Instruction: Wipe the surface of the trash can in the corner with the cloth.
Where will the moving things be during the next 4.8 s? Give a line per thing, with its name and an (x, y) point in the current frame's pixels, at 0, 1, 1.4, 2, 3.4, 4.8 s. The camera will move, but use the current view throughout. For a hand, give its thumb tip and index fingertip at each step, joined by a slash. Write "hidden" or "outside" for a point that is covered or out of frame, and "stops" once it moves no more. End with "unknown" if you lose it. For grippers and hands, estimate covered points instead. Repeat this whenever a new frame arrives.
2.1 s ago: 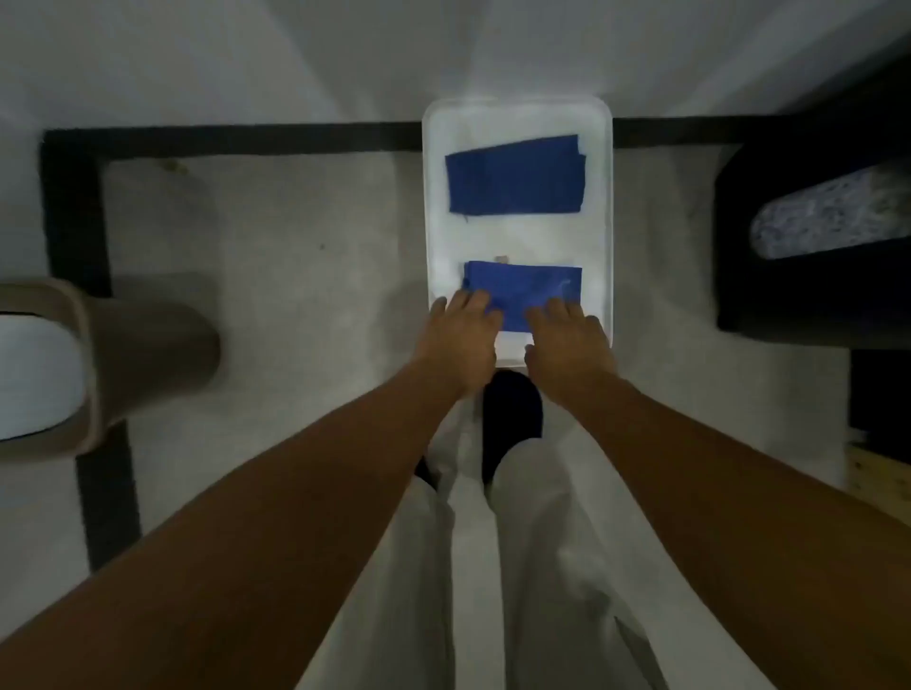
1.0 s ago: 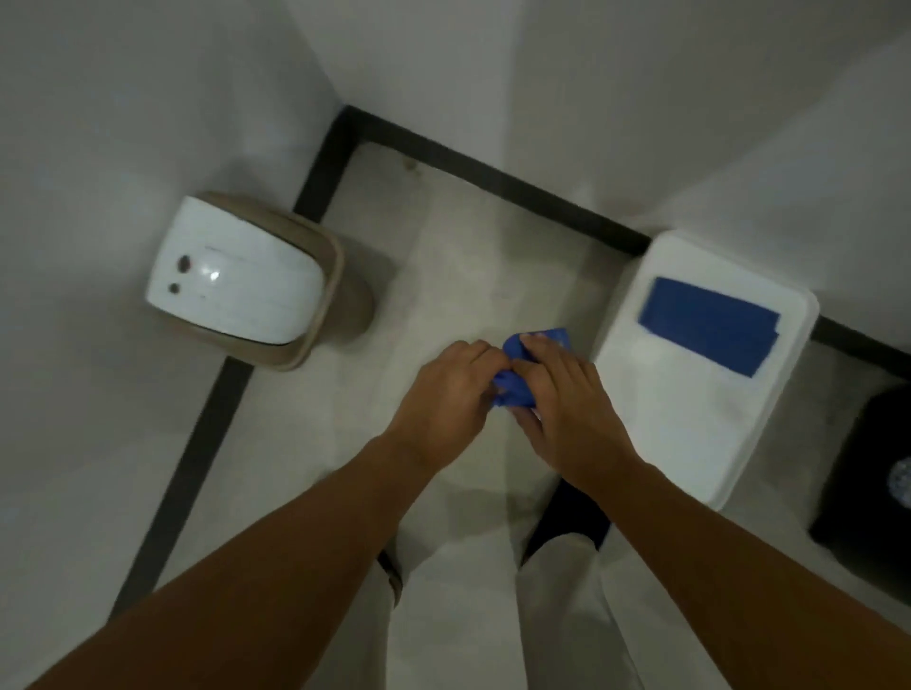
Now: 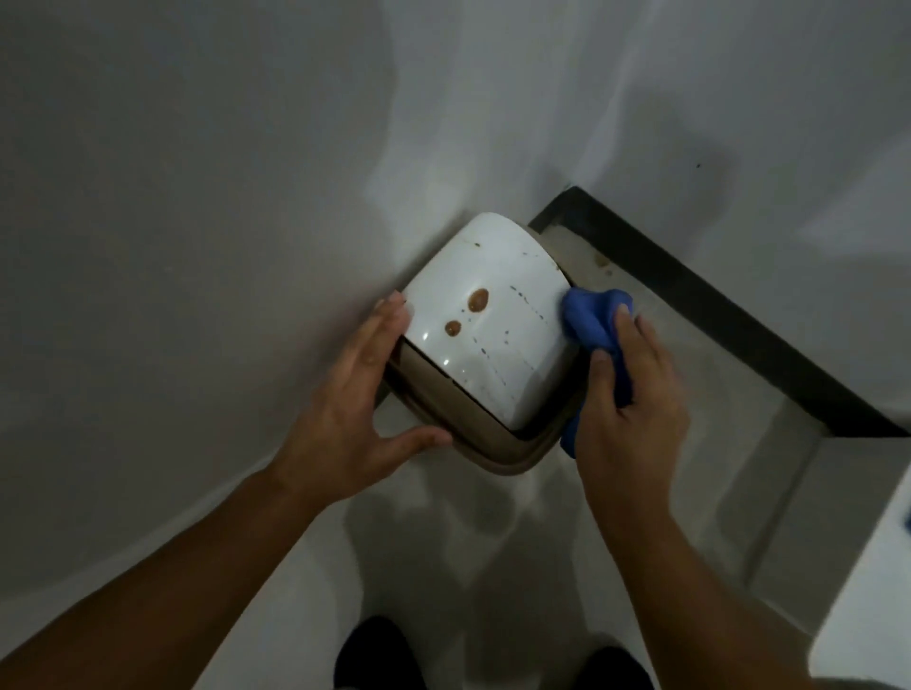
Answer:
blue cloth: (598, 334) (575, 402) (545, 394) (542, 349) (515, 340) (455, 252)
brown trash can with white swing lid: (484, 346) (497, 319) (495, 316) (509, 311) (534, 315) (529, 325)
left hand: (452, 431)/(403, 305) (445, 409)/(409, 306) (450, 410)/(410, 306) (451, 396)/(417, 296) (446, 387)/(465, 334) (431, 379)/(460, 338)
right hand: (605, 358)/(633, 311) (560, 443)/(566, 402) (536, 448)/(536, 400) (537, 404)/(535, 357) (540, 427)/(483, 359) (466, 258)/(445, 235)

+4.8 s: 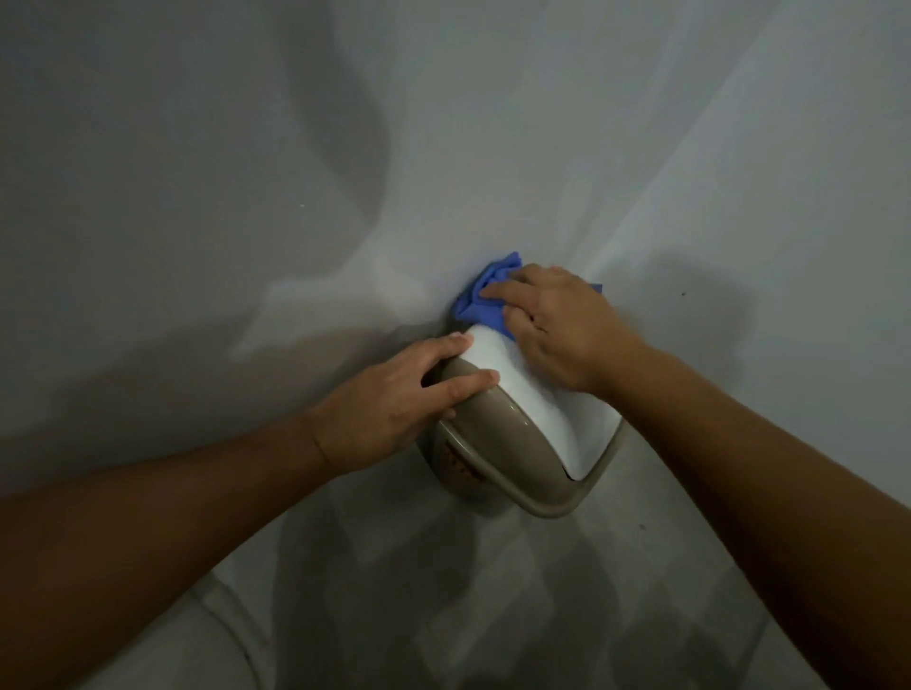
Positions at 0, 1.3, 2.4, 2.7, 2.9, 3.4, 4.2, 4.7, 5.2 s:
blue cloth: (495, 296) (666, 425) (613, 309) (669, 364) (689, 385) (693, 386) (683, 312) (688, 379) (706, 476)
brown trash can with white swing lid: (522, 403) (573, 389) (591, 361) (592, 362) (608, 367) (608, 363) (604, 369) (611, 369) (612, 366)
left hand: (446, 407)/(486, 369) (489, 399)/(528, 359) (507, 384)/(537, 343) (550, 419)/(544, 345) (552, 404)/(553, 329) (539, 383)/(559, 323) (609, 322)/(570, 262) (615, 312)/(588, 264) (613, 309)/(588, 262)
right hand: (506, 300)/(487, 281) (619, 441)/(664, 427) (570, 353)/(595, 295) (625, 392)/(657, 351) (670, 422)/(692, 376) (659, 416)/(677, 377) (642, 345)/(664, 301) (666, 428)/(662, 378) (677, 452)/(658, 427)

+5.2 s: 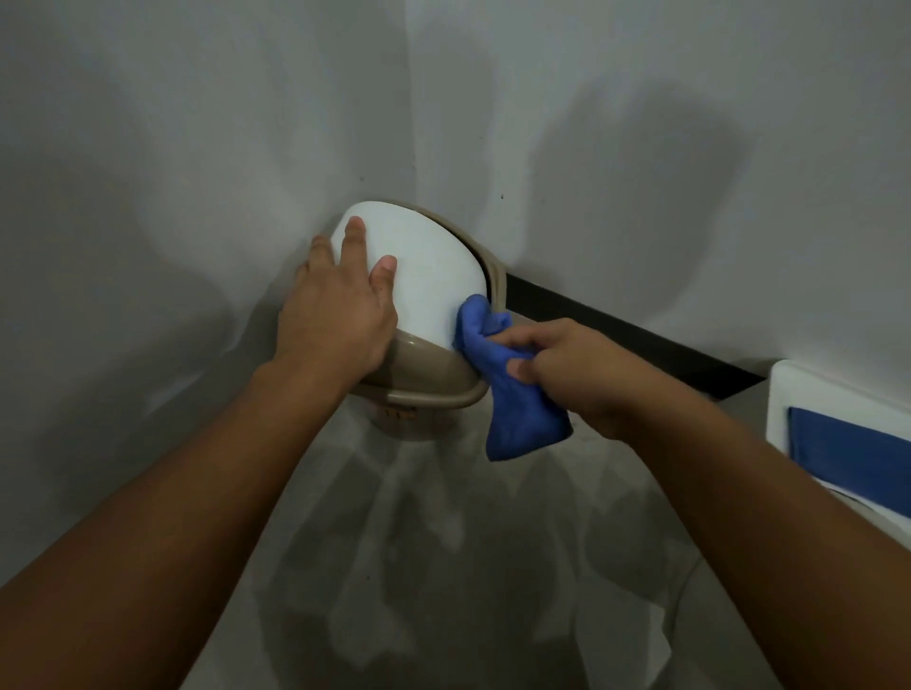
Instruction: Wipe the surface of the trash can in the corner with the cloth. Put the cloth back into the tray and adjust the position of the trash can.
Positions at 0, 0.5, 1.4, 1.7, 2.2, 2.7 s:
blue cloth: (511, 384) (627, 350) (895, 624) outside hidden hidden
brown trash can with white swing lid: (413, 313) (394, 286) (394, 286) (394, 286) (395, 316) (360, 354)
left hand: (385, 256)/(349, 218) (570, 307)/(574, 284) (824, 640)/(837, 651) (719, 480)/(729, 443) (337, 375)/(350, 368) (306, 433)/(310, 421)
right hand: (505, 367)/(478, 352) (601, 319)/(584, 304) outside (823, 454)/(822, 413) (464, 239)/(439, 240) (444, 277)/(419, 270)

